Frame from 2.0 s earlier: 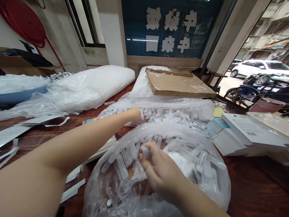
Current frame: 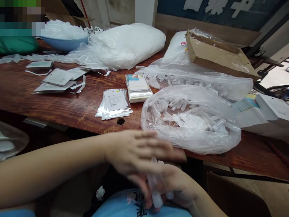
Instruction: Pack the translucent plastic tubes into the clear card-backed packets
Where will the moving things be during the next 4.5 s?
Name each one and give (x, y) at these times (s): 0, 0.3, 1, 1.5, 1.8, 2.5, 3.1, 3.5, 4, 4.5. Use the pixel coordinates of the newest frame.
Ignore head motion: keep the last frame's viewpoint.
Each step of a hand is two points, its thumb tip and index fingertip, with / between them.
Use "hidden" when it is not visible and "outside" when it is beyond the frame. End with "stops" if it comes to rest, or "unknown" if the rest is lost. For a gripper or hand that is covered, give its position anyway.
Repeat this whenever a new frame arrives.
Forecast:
bunch of translucent plastic tubes: (161, 193) (156, 191) (140, 170) (146, 175) (158, 191) (157, 188) (150, 193) (146, 190) (146, 181) hidden
clear card-backed packet: (115, 101) (116, 100) (120, 110) (135, 143) (143, 148) (144, 154) (146, 159) (147, 160) (144, 157) (142, 157)
left hand: (143, 173)/(164, 160) (119, 107)/(117, 100) (109, 120)/(117, 107) (128, 153)/(110, 136) (139, 161)/(135, 144) (155, 197)/(162, 183) (134, 209)/(158, 173) (133, 213)/(159, 182) outside/(160, 183) (139, 208)/(159, 172)

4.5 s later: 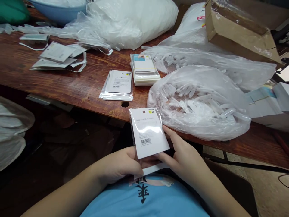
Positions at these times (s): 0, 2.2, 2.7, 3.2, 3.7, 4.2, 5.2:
bunch of translucent plastic tubes: hidden hidden (201, 116) (178, 165) (165, 150) (156, 159) (157, 182)
clear card-backed packet: (119, 84) (119, 84) (119, 84) (119, 84) (119, 84) (128, 96) (154, 132)
left hand: (146, 179)/(165, 151) (190, 59)/(187, 60) (189, 111)/(225, 108) (169, 158)/(199, 160) (133, 109)/(145, 94) unknown
right hand: (161, 152)/(162, 127) (196, 101)/(190, 100) (197, 104)/(187, 101) (167, 146)/(153, 142) (163, 156)/(149, 140) (154, 174)/(146, 159) (155, 203)/(139, 182)

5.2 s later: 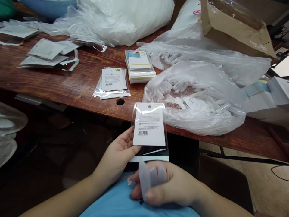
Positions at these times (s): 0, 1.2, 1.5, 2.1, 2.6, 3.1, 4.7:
bunch of translucent plastic tubes: (152, 179) (162, 166) (163, 181) (179, 188) (166, 177) (159, 166) (155, 157)
clear card-backed packet: (149, 130) (152, 131) (155, 138) (156, 139) (154, 139) (151, 134) (150, 137)
left hand: (144, 142)/(139, 124) (156, 162)/(162, 144) (156, 173)/(165, 156) (153, 175)/(162, 156) (155, 179)/(165, 161) (156, 175)/(167, 155) (150, 183)/(163, 161)
right hand: (149, 200)/(134, 181) (159, 151)/(155, 156) (163, 182)/(156, 171) (176, 198)/(165, 193) (168, 170)/(176, 178) unknown

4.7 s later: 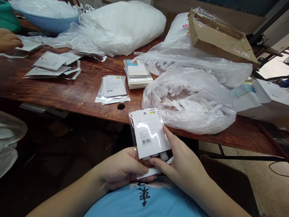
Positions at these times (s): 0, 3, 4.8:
bunch of translucent plastic tubes: hidden (190, 56) (155, 129)
left hand: (152, 178)/(163, 158) (181, 52)/(173, 60) (116, 94)/(118, 88)
right hand: (155, 162)/(163, 127) (206, 52)/(199, 53) (151, 121)/(146, 124)

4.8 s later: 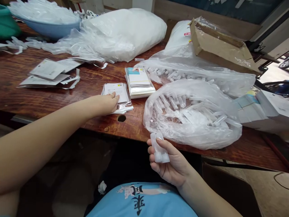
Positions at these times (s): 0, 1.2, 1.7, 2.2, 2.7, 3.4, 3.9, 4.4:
bunch of translucent plastic tubes: (159, 148) (162, 177) (160, 186) (162, 189) (165, 193) (169, 175) (172, 168) (171, 176)
clear card-backed packet: (116, 95) (138, 141) (149, 150) (152, 153) (157, 156) (149, 145) (150, 148) (153, 150)
left hand: (116, 104)/(118, 98) (133, 156)/(113, 134) (151, 175)/(151, 154) (155, 191)/(163, 169) (161, 193)/(169, 173) (152, 166)/(157, 158) (166, 178)/(168, 158) (160, 185)/(165, 164)
right hand: (155, 140)/(149, 142) (154, 204)/(158, 157) (151, 193)/(151, 163) unknown

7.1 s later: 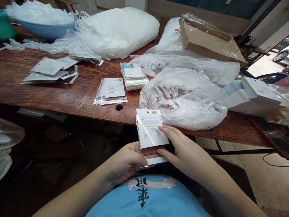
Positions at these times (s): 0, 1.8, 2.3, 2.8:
left hand: (152, 167)/(163, 142) (115, 40)/(114, 40) unknown
right hand: (162, 145)/(159, 124) (156, 96)/(154, 90) (170, 93)/(167, 89) (173, 99)/(167, 96)

